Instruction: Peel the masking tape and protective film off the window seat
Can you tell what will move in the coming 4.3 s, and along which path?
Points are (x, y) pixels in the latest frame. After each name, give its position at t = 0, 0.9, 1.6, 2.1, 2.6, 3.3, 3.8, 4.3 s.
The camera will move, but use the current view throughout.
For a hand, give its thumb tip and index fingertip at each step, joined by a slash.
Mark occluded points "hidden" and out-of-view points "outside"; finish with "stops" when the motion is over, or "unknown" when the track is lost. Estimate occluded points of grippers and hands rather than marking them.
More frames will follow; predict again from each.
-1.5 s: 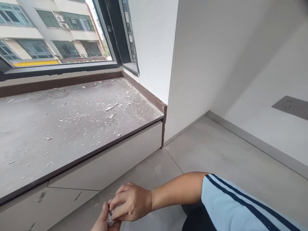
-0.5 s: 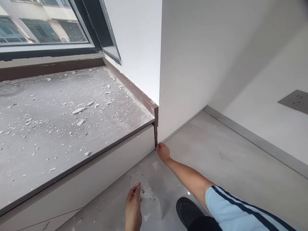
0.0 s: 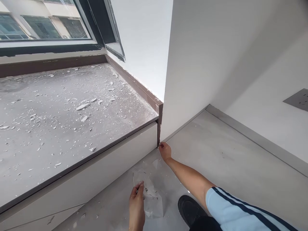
left hand: (143, 182)/(144, 182) (142, 185)/(142, 185) (142, 185)/(143, 185) (143, 186)/(143, 186) (142, 187)/(142, 188) (138, 190)/(139, 191) stops

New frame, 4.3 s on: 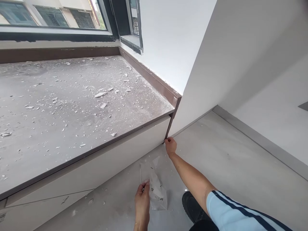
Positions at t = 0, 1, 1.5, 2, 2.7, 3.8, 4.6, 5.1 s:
small whitish film scrap: hidden (166, 145) (150, 181) hidden hidden hidden hidden hidden
left hand: (149, 181)/(149, 181) (149, 181)/(149, 182) (147, 175)/(150, 176) (151, 177)/(153, 179) stops
right hand: (168, 141)/(166, 141) (170, 145)/(170, 145) (154, 184)/(151, 183) unknown

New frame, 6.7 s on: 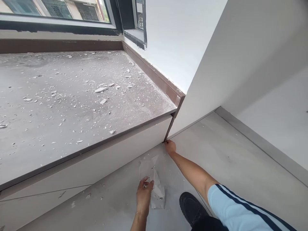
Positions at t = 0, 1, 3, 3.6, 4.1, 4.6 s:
left hand: (152, 180)/(148, 178) (155, 188)/(148, 183) unknown
right hand: (166, 143)/(165, 143) (166, 143)/(164, 144) (178, 120)/(177, 120) (177, 121)/(174, 121) stops

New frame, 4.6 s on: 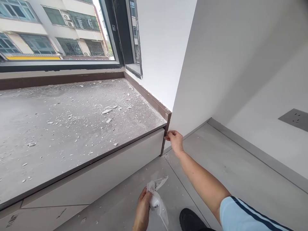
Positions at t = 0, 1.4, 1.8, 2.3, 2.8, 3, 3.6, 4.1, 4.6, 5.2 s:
crumpled clear protective film: (156, 200) (155, 197) (155, 196) (156, 197) (156, 197) (155, 197) (153, 200) (156, 201) (131, 215) outside
yellow masking tape strip: (167, 136) (170, 145) (171, 148) (172, 155) (176, 175) (169, 190) (152, 185) hidden hidden hidden
left hand: (152, 192)/(152, 185) (150, 192)/(151, 186) (151, 193)/(151, 187) (152, 193)/(152, 188) (152, 193)/(152, 187) (153, 193)/(153, 189) (149, 193)/(149, 191) (153, 196)/(152, 194) (126, 199)/(126, 193) outside
right hand: (169, 134)/(168, 134) (174, 150)/(174, 151) (175, 154)/(175, 155) (175, 160)/(176, 161) (178, 172)/(178, 173) (172, 188)/(171, 187) (155, 180)/(153, 184) (167, 144)/(165, 145) (147, 166)/(148, 171) outside

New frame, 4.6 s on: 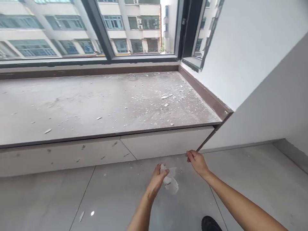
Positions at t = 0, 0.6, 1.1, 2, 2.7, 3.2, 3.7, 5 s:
crumpled clear protective film: (169, 181) (95, 205) (86, 219) (88, 219) (88, 215) (91, 205) (104, 183) (109, 176)
left hand: (167, 168)/(166, 164) (95, 177)/(102, 174) (91, 190)/(98, 188) (96, 187)/(100, 190) (95, 185)/(100, 186) (97, 175)/(101, 176) (116, 151)/(115, 156) (107, 158)/(108, 161)
right hand: (187, 153)/(186, 157) (113, 145)/(108, 148) (114, 145)/(112, 146) (117, 146)/(118, 146) (116, 148)/(117, 149) (116, 146)/(118, 146) (114, 152)/(112, 154) (118, 143)/(122, 148)

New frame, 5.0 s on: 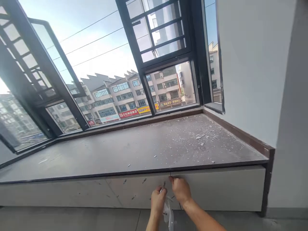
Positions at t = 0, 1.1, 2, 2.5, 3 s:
crumpled clear protective film: (168, 212) (159, 221) (167, 218) outside outside
left hand: (164, 192)/(165, 196) (162, 195)/(162, 203) (165, 196)/(165, 201) (160, 211)/(159, 219) (159, 215)/(160, 217)
right hand: (171, 178)/(172, 186) (170, 177)/(173, 186) (170, 177)/(172, 187) (170, 178)/(173, 187) (174, 203)/(172, 210)

